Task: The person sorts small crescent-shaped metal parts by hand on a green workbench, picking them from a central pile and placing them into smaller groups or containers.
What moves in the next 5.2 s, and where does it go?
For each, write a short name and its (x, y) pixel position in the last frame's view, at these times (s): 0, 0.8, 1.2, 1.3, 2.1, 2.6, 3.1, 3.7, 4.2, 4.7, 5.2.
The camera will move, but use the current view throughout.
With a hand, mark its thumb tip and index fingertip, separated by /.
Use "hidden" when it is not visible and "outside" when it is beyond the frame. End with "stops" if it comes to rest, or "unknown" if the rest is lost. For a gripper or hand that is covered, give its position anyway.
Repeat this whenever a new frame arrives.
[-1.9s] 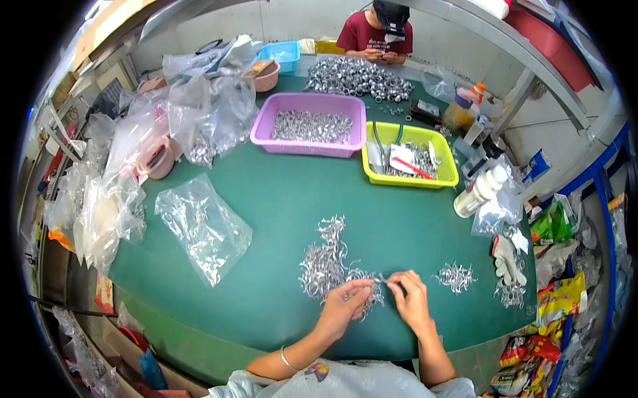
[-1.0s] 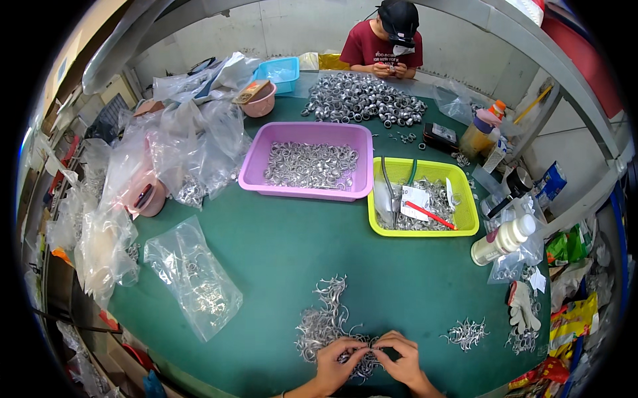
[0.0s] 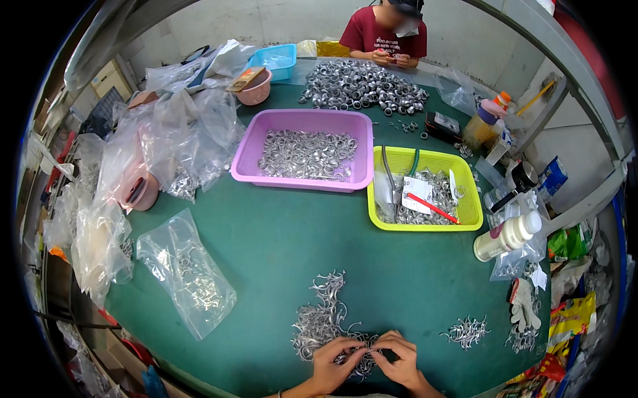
handful of curved metal parts: (340, 358) (341, 357) (341, 357) (341, 357) (339, 354) (338, 356) (342, 358) (339, 357) (341, 365) outside outside
crescent metal part: (368, 348) (368, 349) (368, 348) (368, 347) (364, 346) (362, 344) (369, 345) (367, 344) (373, 355) (392, 392) outside
left hand: (364, 351)/(360, 343) (363, 350)/(361, 341) (361, 349)/(361, 341) (360, 348)/(361, 341) (356, 344)/(358, 338) (355, 344)/(355, 339) (359, 345)/(359, 342) (358, 345)/(357, 341) (362, 356)/(362, 348) (382, 394)/(384, 390) outside/(387, 397)
right hand: (371, 352)/(375, 347) (371, 351)/(375, 346) (372, 349)/(376, 345) (373, 349)/(377, 345) (367, 351)/(370, 347) (367, 348)/(370, 344) (373, 346)/(376, 343) (374, 347)/(377, 343) (379, 353)/(382, 348) (399, 390)/(398, 385) outside

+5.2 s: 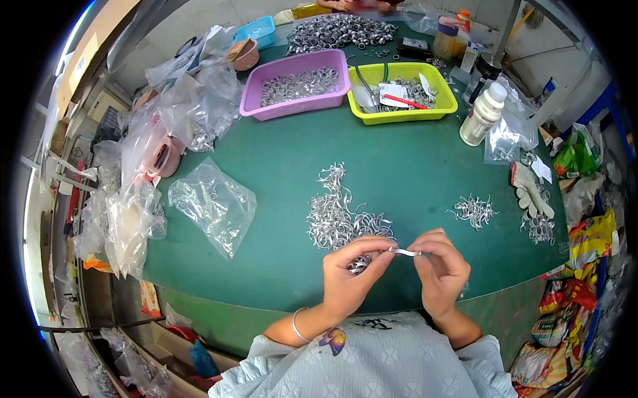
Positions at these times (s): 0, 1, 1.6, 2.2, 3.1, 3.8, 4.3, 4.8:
handful of curved metal parts: (359, 264) hidden (352, 256) (349, 258) (344, 260) (351, 258) (357, 257) (349, 275)
crescent metal part: hidden hidden hidden (390, 226) (387, 262) hidden hidden hidden
crescent metal part: hidden hidden hidden hidden hidden (397, 230) (396, 254) (402, 272)
right hand: (411, 256)/(415, 248) (445, 219)/(451, 207) (387, 233)/(387, 222) (394, 229)/(395, 227) (388, 271)/(387, 260) (422, 230)/(423, 222) (405, 261)/(401, 254) (398, 277)/(407, 265)

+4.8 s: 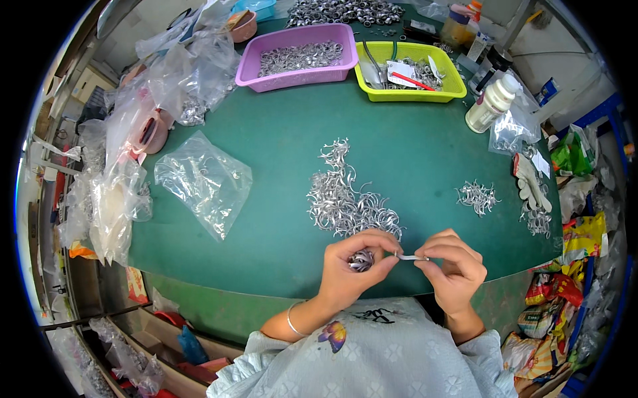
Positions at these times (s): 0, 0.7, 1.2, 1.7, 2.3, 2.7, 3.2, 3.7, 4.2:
handful of curved metal parts: (361, 261) (362, 294) (322, 241) (324, 245) (328, 249) (330, 251) (349, 260) (349, 267) (332, 262)
crescent metal part: (412, 258) (416, 261) (468, 202) hidden hidden hidden hidden hidden hidden
crescent metal part: hidden hidden hidden hidden hidden (400, 218) (387, 256) (385, 265) hidden
left hand: (394, 259)/(394, 251) (401, 278)/(407, 272) (342, 232)/(340, 218) (350, 245)/(355, 237) (308, 217)/(307, 205) (350, 244)/(355, 234) (378, 258)/(380, 250) (377, 265)/(384, 257) (331, 233)/(348, 231)
right hand: (413, 263)/(424, 250) (415, 263)/(423, 250) (464, 207)/(466, 201) (378, 240)/(374, 222) (416, 203)/(417, 194) (403, 223)/(401, 220) (393, 258)/(388, 250) (392, 273)/(390, 262) (469, 208)/(472, 198)

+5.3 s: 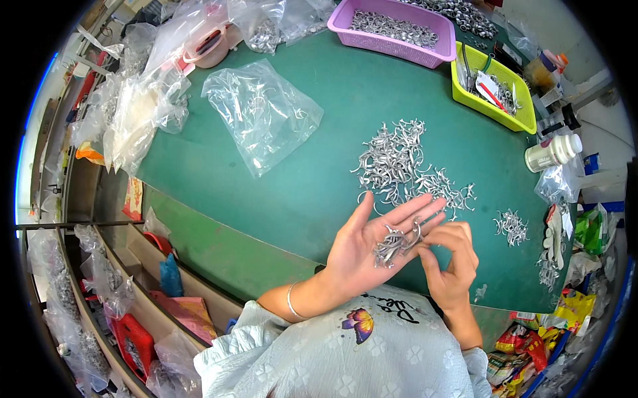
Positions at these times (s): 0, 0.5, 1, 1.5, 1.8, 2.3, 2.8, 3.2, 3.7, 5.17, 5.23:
clear plastic bag: (261, 113) (261, 113) (261, 113) (261, 113) (261, 113) (261, 113) (261, 113) (238, 114) (252, 112) stops
handful of curved metal parts: (393, 245) (393, 249) (389, 250) (388, 251) (390, 249) (360, 227) (286, 167) (237, 103) (247, 98) stops
left hand: (370, 189)/(429, 196) (371, 191)/(433, 197) (361, 188)/(430, 193) (358, 188)/(432, 192) (360, 186)/(433, 192) (356, 196)/(371, 188) (274, 145)/(275, 138) (221, 87)/(226, 86) (301, 161)/(296, 148) (424, 255)/(434, 248) (424, 251)/(433, 244)
right hand: (416, 248)/(425, 234) (423, 248)/(429, 230) (425, 249)/(433, 238) (426, 259)/(431, 254) (425, 269)/(426, 261) (417, 251)/(418, 245) (391, 233)/(391, 225) (416, 228)/(417, 220) (418, 201)/(419, 194) (443, 255)/(445, 246) (443, 253)/(446, 243)

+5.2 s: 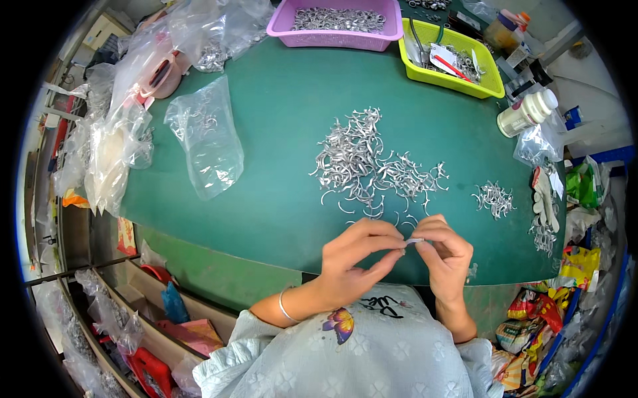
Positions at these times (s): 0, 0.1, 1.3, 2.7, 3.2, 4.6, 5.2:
crescent metal part: (426, 207) (426, 207) (426, 207) (429, 207) (409, 241) hidden hidden
small bunch of curved metal parts: hidden hidden hidden (374, 219) (381, 227) (365, 232) (366, 228)
left hand: (392, 250)/(398, 242) (391, 246)/(397, 237) (395, 225)/(401, 217) (389, 221)/(395, 211) (401, 228)/(408, 222) (375, 215)/(391, 207) (374, 213)/(388, 207)
right hand: (414, 246)/(414, 236) (415, 243)/(415, 233) (411, 238)/(419, 229) (436, 221)/(437, 216) (413, 250)/(418, 239) (488, 209)/(490, 205) (422, 222)/(425, 218)

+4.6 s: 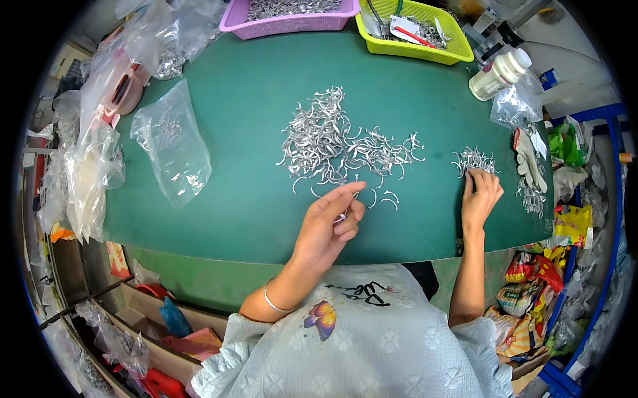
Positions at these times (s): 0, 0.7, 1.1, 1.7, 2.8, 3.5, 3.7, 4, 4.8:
crescent metal part: (392, 195) (392, 195) (388, 208) (393, 211) hidden hidden hidden hidden hidden
crescent metal part: hidden hidden hidden hidden (389, 184) (394, 211) (399, 215) (401, 222) (441, 166)
small bunch of curved metal parts: (341, 216) (341, 211) (351, 217) (346, 221) (330, 199) (356, 211) (356, 217) (357, 224) (338, 212)
left hand: (348, 196)/(364, 186) (347, 194)/(361, 187) (380, 214)/(384, 203) (379, 215)/(383, 206) (352, 191)/(360, 184) (383, 206)/(387, 201) (384, 214)/(390, 207) (388, 225)/(395, 215) (370, 207)/(371, 190)
right hand: (469, 175)/(470, 171) (401, 197)/(403, 193) (395, 212)/(393, 205) (399, 216)/(399, 203) (395, 190)/(399, 184) (403, 219)/(404, 211) (405, 222)/(409, 212) (409, 228)/(413, 218) (451, 176)/(449, 174)

